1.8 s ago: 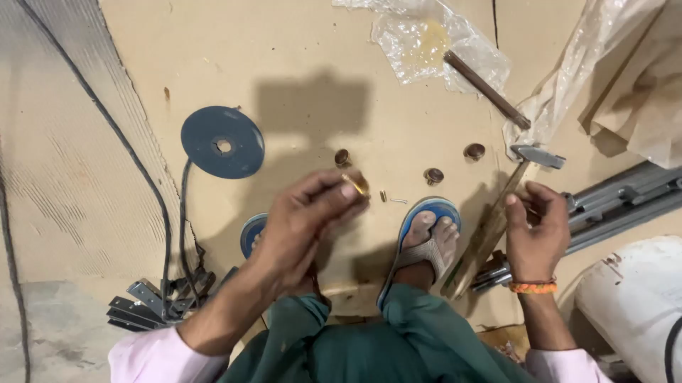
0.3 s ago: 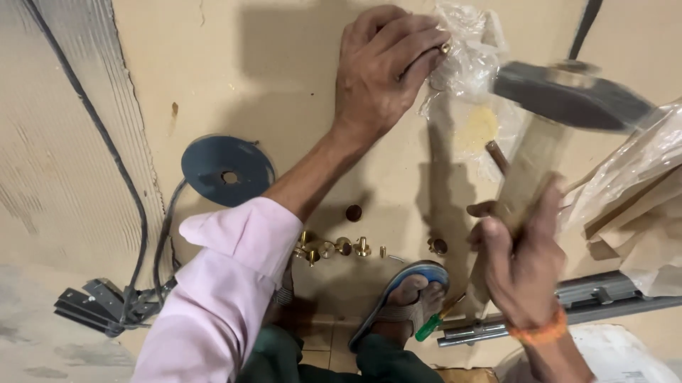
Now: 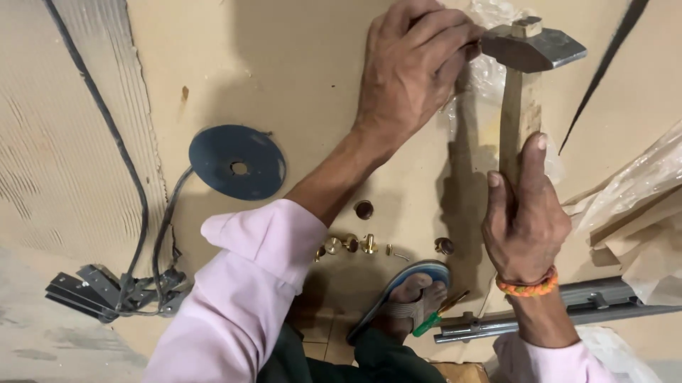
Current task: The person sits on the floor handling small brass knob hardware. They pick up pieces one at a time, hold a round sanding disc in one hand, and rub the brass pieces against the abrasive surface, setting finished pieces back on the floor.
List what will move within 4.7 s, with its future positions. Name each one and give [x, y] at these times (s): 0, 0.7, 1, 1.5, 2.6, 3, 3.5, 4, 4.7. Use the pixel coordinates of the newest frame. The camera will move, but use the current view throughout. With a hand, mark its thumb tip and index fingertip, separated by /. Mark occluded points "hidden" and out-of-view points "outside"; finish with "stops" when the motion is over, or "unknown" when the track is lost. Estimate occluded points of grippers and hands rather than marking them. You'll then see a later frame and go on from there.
brass knob with brown cap: [472, 48] [481, 44] [485, 46] [486, 48] [487, 50] [486, 63] [507, 71] [535, 100] [479, 87]
hammer with wooden handle: [522, 133] [535, 136] [537, 138] [535, 147] [533, 145] [560, 205] [576, 269] [596, 271] [644, 274]
left hand: [466, 53]/[472, 28] [471, 56]/[477, 29] [473, 59]/[480, 33] [478, 60]/[482, 36] [479, 60]/[485, 36] [481, 67]/[487, 47] [484, 72]/[502, 64] [516, 92]/[533, 82] [477, 93]/[481, 74]
right hand: [501, 174]/[544, 143] [506, 173]/[552, 148] [507, 177]/[552, 152] [515, 176]/[563, 161] [499, 178]/[548, 153] [518, 230]/[579, 205] [548, 284]/[588, 263] [580, 293]/[596, 269] [618, 264]/[644, 268]

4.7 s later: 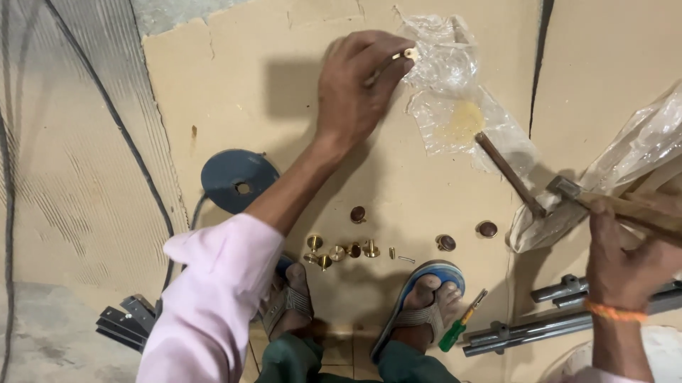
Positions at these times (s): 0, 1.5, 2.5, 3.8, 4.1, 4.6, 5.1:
brass knob with brown cap: [406, 54] hidden [397, 30] [400, 39] [404, 117] [387, 340] outside
hammer with wooden handle: [629, 211] [431, 134] [481, 116] [598, 150] [612, 164] [611, 185] outside
left hand: [405, 59]/[406, 42] [384, 46]/[386, 30] [385, 47]/[383, 28] [400, 54]/[395, 38] [379, 126]/[401, 100] [331, 351]/[388, 282] outside
right hand: [601, 206]/[627, 204] [429, 193]/[445, 158] [439, 203]/[458, 176] [528, 215]/[611, 197] [557, 212]/[613, 197] [565, 244]/[600, 225] outside

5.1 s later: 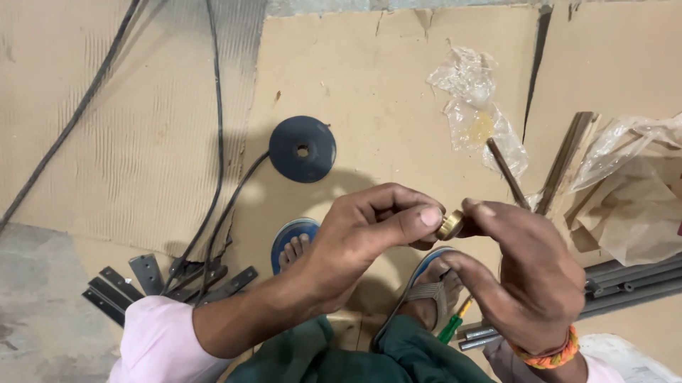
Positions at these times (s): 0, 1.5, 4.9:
brass knob with brown cap: [450, 224] [444, 286] hidden
left hand: [424, 215]/[442, 212] [414, 294]/[430, 280] unknown
right hand: [451, 247]/[490, 202] [449, 301]/[452, 258] [599, 322]/[591, 298]

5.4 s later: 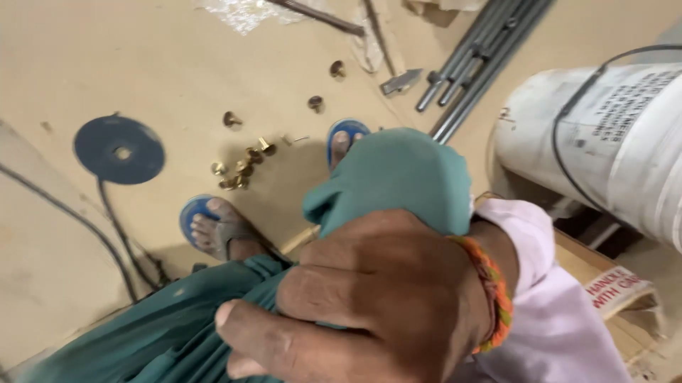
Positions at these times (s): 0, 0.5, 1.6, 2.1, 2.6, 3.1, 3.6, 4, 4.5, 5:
brass knob with brown cap: hidden [439, 83] [280, 200] [286, 209] [281, 212] [288, 221] [286, 217] [287, 209] stops
right hand: [276, 348]/[254, 308] [426, 92]/[428, 52] [311, 191]/[301, 176] [306, 202]/[310, 188] [316, 199]/[306, 196] [314, 206]/[308, 190] [321, 203]/[306, 179] [325, 212]/[318, 180] [324, 208]/[314, 184] [323, 198]/[306, 180]

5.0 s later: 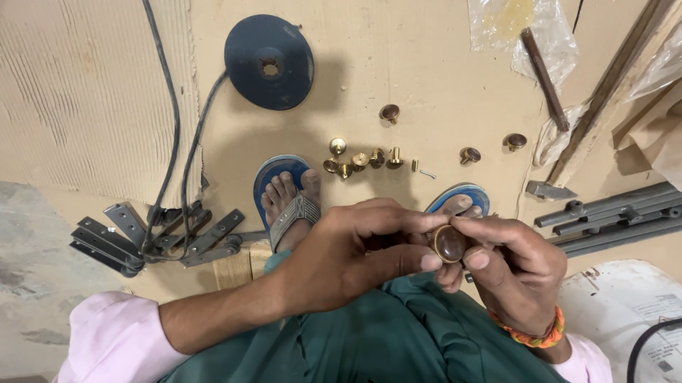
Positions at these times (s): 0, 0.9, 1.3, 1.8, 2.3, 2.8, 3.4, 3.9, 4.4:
brass knob with brown cap: [448, 244] [447, 246] [443, 247] [435, 260] [437, 259] [440, 250] [437, 250] [452, 246] [448, 235]
left hand: [422, 263]/[443, 217] [430, 266]/[444, 218] [427, 265]/[448, 214] [412, 273]/[441, 236] [419, 276]/[435, 237] [427, 268]/[442, 231] [426, 256]/[439, 199] [435, 264]/[453, 205] [424, 244]/[442, 206]
right hand: [479, 254]/[465, 222] [465, 257]/[466, 228] [452, 256]/[470, 230] [437, 269]/[455, 249] [443, 259]/[456, 254] [448, 262]/[459, 245] [442, 276]/[446, 243] [452, 266]/[461, 234] [459, 262]/[455, 214]

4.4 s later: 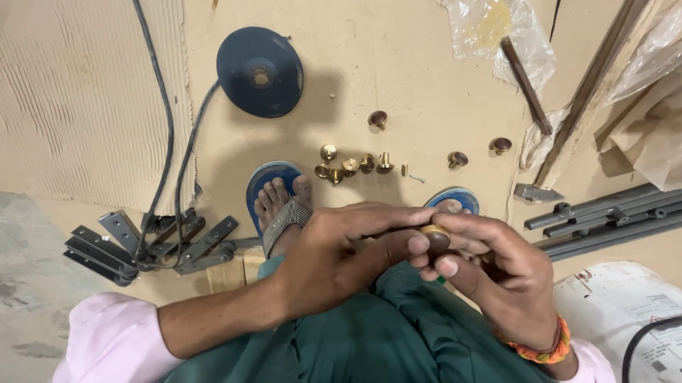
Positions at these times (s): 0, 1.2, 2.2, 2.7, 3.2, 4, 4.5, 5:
brass knob with brown cap: [434, 238] [445, 248] [447, 241] [451, 240] [454, 239] [450, 229] [446, 245] [463, 249]
left hand: [410, 247]/[427, 211] [415, 256]/[440, 225] [417, 251]/[435, 218] [423, 254]/[442, 220] [433, 247]/[445, 217] [424, 233]/[442, 194] [440, 261]/[467, 204] [477, 294]/[493, 238]
right hand: [446, 264]/[442, 218] [429, 258]/[440, 232] [537, 213]/[437, 223] [440, 253]/[442, 223] [481, 204]/[443, 228] [440, 250]/[453, 207] [444, 255]/[450, 229] [473, 251]/[478, 234]

